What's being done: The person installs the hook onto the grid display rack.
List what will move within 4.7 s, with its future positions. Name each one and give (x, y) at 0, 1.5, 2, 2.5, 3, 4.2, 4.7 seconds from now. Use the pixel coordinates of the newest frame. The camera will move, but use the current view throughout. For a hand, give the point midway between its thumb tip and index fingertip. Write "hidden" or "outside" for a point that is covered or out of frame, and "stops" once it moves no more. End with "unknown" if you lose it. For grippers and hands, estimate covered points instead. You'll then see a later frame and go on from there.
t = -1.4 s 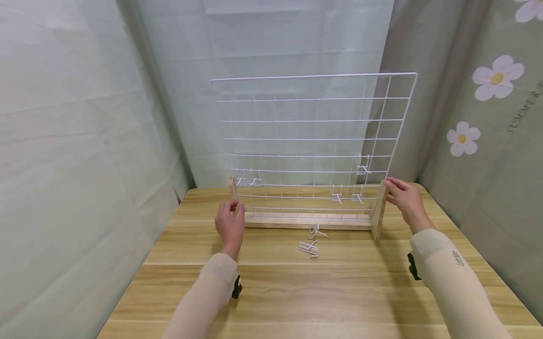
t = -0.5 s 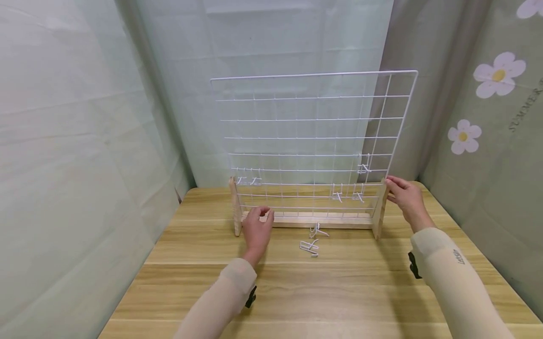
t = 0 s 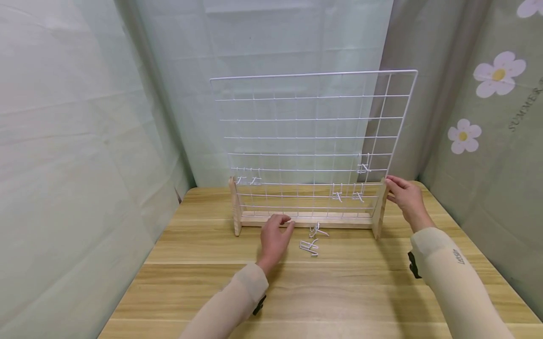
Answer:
white wire hook: (310, 248) (307, 244) (301, 242) (299, 240) (291, 237) (288, 235) (287, 234)
left hand: (283, 222) (301, 244) (293, 241) (293, 242) (278, 238) (270, 231) (274, 243)

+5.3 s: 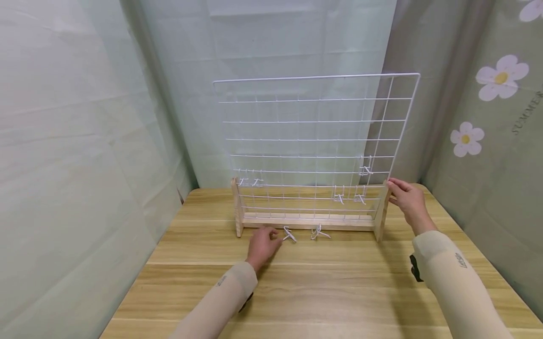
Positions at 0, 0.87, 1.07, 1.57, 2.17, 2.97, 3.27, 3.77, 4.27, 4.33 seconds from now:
white wire hook: (289, 234) (289, 234) (290, 234) (289, 234) (289, 234) (288, 232) (286, 229) (278, 221) (273, 210) (273, 209)
left hand: (271, 238) (278, 238) (278, 238) (279, 239) (278, 239) (277, 236) (275, 233) (271, 225) (263, 212) (263, 211)

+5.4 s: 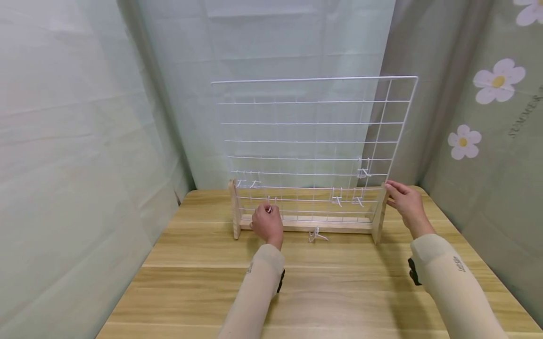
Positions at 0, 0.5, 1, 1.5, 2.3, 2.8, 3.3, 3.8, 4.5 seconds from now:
white wire hook: (316, 234) (316, 234) (316, 234) (316, 234) (316, 234) (316, 234) (316, 234) (319, 236) (307, 242)
left hand: (262, 208) (265, 211) (263, 209) (268, 200) (288, 204) (300, 215) (307, 224) (307, 229) (293, 239)

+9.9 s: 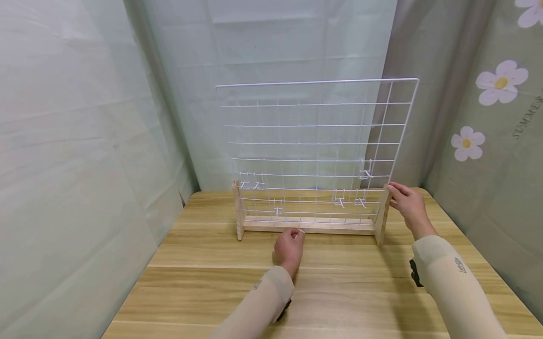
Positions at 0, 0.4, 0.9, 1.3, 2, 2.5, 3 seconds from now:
white wire hook: (300, 230) (296, 227) (294, 217) (294, 209) stops
left hand: (292, 234) (288, 229) (286, 218) (285, 212) (285, 212) (287, 214) (286, 217)

